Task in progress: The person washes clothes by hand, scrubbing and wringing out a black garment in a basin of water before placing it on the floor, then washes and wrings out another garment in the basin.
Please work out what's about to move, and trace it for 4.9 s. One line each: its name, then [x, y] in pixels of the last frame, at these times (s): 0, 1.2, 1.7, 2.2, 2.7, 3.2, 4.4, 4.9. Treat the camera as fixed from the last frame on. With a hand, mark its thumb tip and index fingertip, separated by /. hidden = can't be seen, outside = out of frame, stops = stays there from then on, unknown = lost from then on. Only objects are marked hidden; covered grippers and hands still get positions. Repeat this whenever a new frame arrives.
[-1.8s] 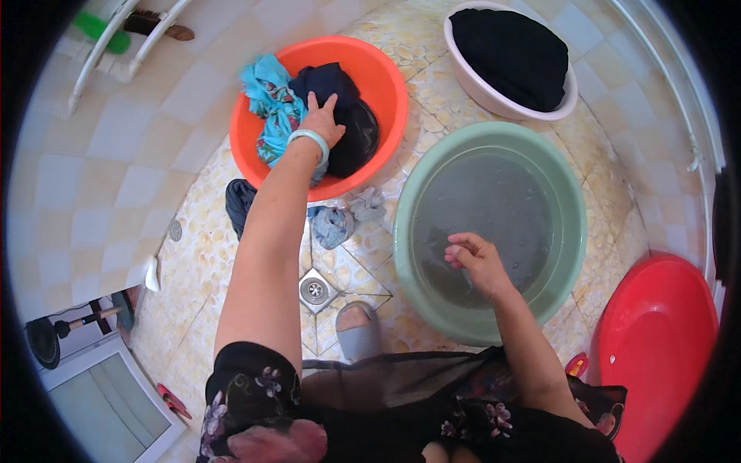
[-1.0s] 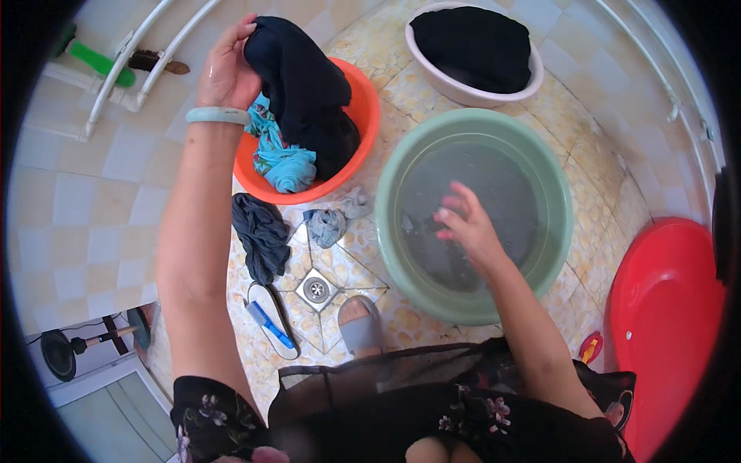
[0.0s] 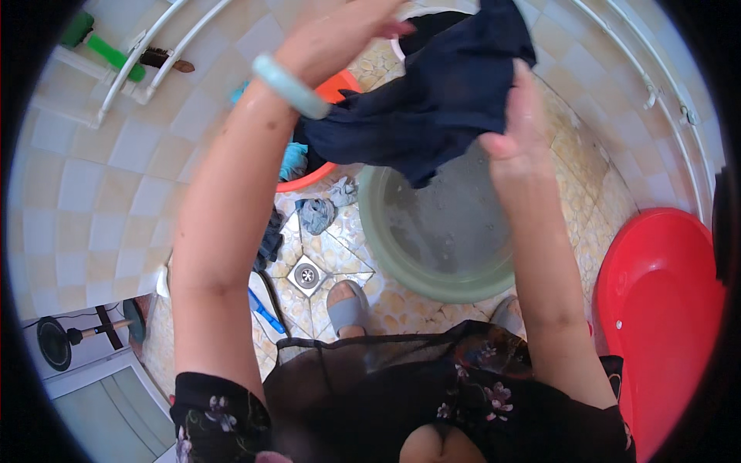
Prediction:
dark navy garment: [434, 104] [494, 159] [451, 217] [442, 236] [463, 219] [440, 233] [522, 143] [458, 195]
left hand: [417, 24]/outside [482, 94]/[510, 115] [438, 211]/[430, 176] [421, 217]/[418, 208] [431, 190]/[428, 182] [424, 203]/[425, 185] outside [434, 185]/[428, 171]
right hand: [509, 49]/[472, 36] [557, 144]/[538, 131] [466, 190]/[482, 169] [458, 205]/[460, 187] [488, 163]/[481, 160] [458, 205]/[457, 184] unknown

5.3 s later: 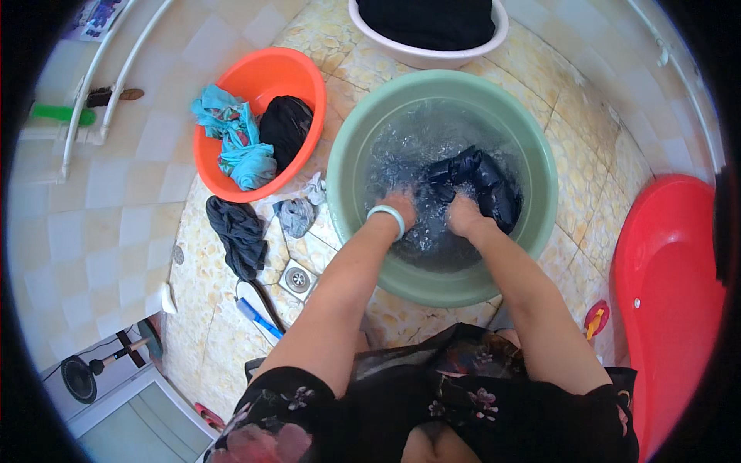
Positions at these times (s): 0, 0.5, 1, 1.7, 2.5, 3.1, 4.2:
dark navy garment: [463, 188] [469, 122] [615, 107] [442, 166] [435, 185] [435, 187] [438, 171]
left hand: [409, 205]/[407, 184] [415, 176]/[401, 123] [481, 146]/[480, 132] [457, 162]/[459, 148] [425, 215]/[430, 175] [423, 174]/[418, 172] [420, 156]/[405, 152]
right hand: [453, 207]/[448, 193] [498, 64]/[485, 23] unknown

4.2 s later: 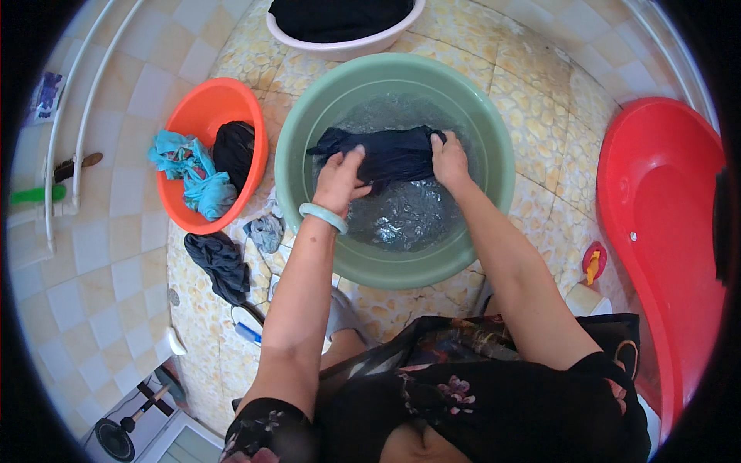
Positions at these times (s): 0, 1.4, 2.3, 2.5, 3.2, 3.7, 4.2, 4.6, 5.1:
dark navy garment: [388, 156] [341, 161] [387, 158] [388, 160] [380, 193] [393, 155] [390, 150] [387, 159] [391, 180]
left hand: [361, 147]/[349, 146] [321, 151]/[343, 142] [374, 197]/[357, 165] [373, 184]/[355, 161] [355, 135]/[387, 131] [362, 131]/[384, 118] [363, 133]/[381, 123] [356, 128]/[384, 112] [357, 133]/[395, 120]
right hand: [429, 135]/[437, 125] [334, 202]/[337, 178] [432, 169]/[428, 147] [432, 153]/[430, 132] [404, 286]/[385, 261] [420, 161]/[417, 177] [409, 210]/[419, 155] [411, 250]/[412, 237] [447, 165]/[400, 202]

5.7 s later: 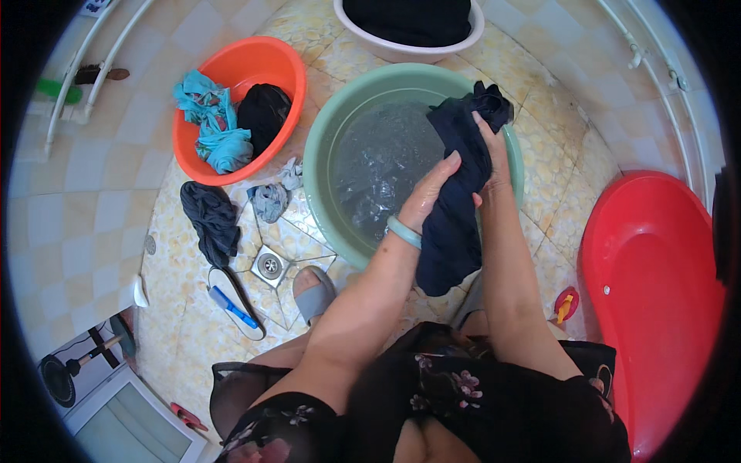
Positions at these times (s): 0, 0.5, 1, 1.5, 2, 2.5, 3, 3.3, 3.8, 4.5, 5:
dark navy garment: [461, 185] [456, 177] [465, 193] [448, 205] [429, 212] [401, 172] [202, 238] [189, 212] [200, 210] stops
black garment: [264, 115] [264, 115] [264, 115] [264, 115] [264, 115] [264, 115] [264, 115] [264, 115] [264, 115] [267, 111] [228, 89]
left hand: [458, 155]/[473, 157] [488, 186]/[465, 154] [465, 156]/[493, 175] [433, 144]/[460, 118] [482, 173]/[474, 179] [425, 195]/[408, 178] [210, 203]/[216, 189] [186, 199]/[168, 207] [202, 195]/[175, 191] [276, 131]/[259, 104] [196, 66]/[203, 60]
right hand: [481, 105]/[469, 100] [454, 153]/[454, 139] [518, 70]/[478, 66] [538, 164]/[472, 120] [460, 120]/[454, 108] [401, 141]/[403, 136] [386, 141]/[384, 137] [398, 157]/[395, 157] [406, 159]/[402, 158] [404, 173]/[400, 174] [421, 178]/[414, 176]

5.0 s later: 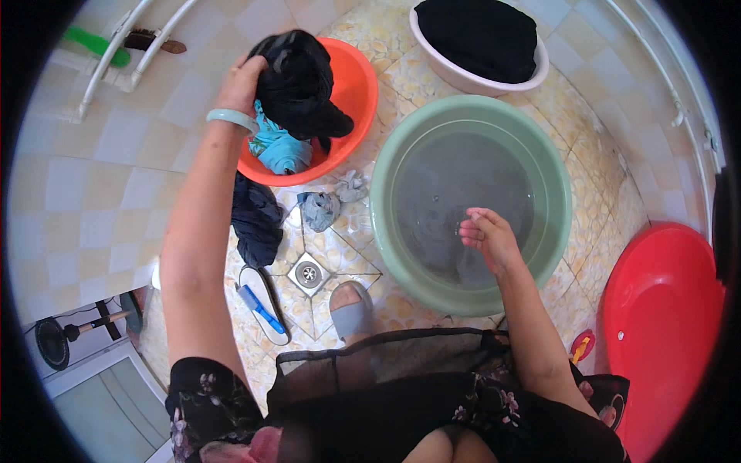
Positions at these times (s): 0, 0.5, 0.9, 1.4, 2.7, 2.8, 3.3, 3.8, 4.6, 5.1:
black garment: [298, 88] [492, 118] [478, 205] [518, 191] [469, 179] [465, 177] [498, 192] [580, 173] [458, 181] [489, 195]
left hand: [267, 56]/[273, 52] [494, 75]/[498, 50] [480, 174]/[456, 157] [434, 156]/[428, 145] [428, 216]/[440, 197] [420, 227]/[434, 202] [450, 146]/[452, 137] [530, 33]/[541, 41] [418, 213]/[429, 191] [459, 186]/[472, 162]
right hand: [475, 211]/[468, 208] [608, 156]/[546, 83] [500, 193]/[499, 183] [585, 195]/[588, 183] [486, 241]/[483, 234] [486, 242]/[483, 234] [553, 188]/[538, 175] [662, 147]/[644, 108] [479, 227]/[480, 192] [550, 189]/[536, 175]

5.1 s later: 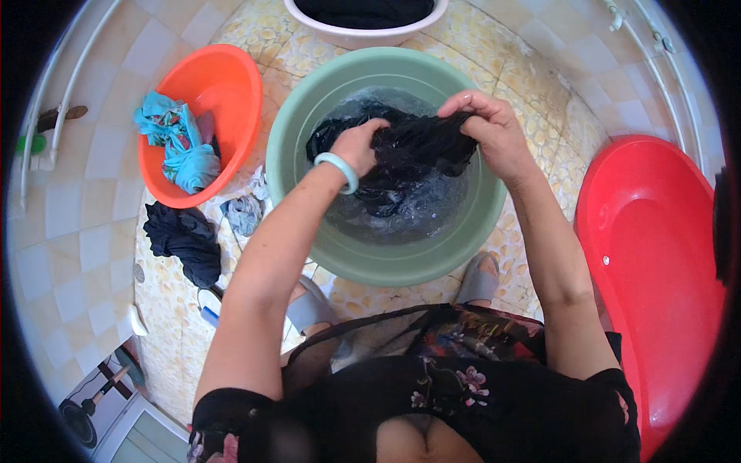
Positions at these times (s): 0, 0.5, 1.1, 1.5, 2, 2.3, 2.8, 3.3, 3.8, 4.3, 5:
black garment: [399, 150] [380, 137] [377, 161] [402, 157] [396, 151] [400, 150] [400, 157] [382, 156] [368, 148] [365, 131] [363, 105]
left hand: [377, 149]/[385, 120] [310, 79]/[310, 76] [309, 142]/[310, 143] [358, 168]/[359, 136] [354, 118]/[363, 107] [361, 110]/[364, 101] [383, 123]/[386, 113] [320, 109]/[324, 105] [269, 84]/[285, 72] [219, 69]/[233, 57] [156, 41]/[171, 30]
right hand: [468, 125]/[444, 113] [462, 92]/[457, 85] [425, 126]/[423, 115] [465, 114]/[452, 103] [490, 98]/[480, 93] [458, 97]/[452, 93] [398, 83]/[381, 89] [392, 105]/[416, 111] [392, 144]/[393, 103] [447, 101]/[452, 101] [475, 53]/[468, 52]

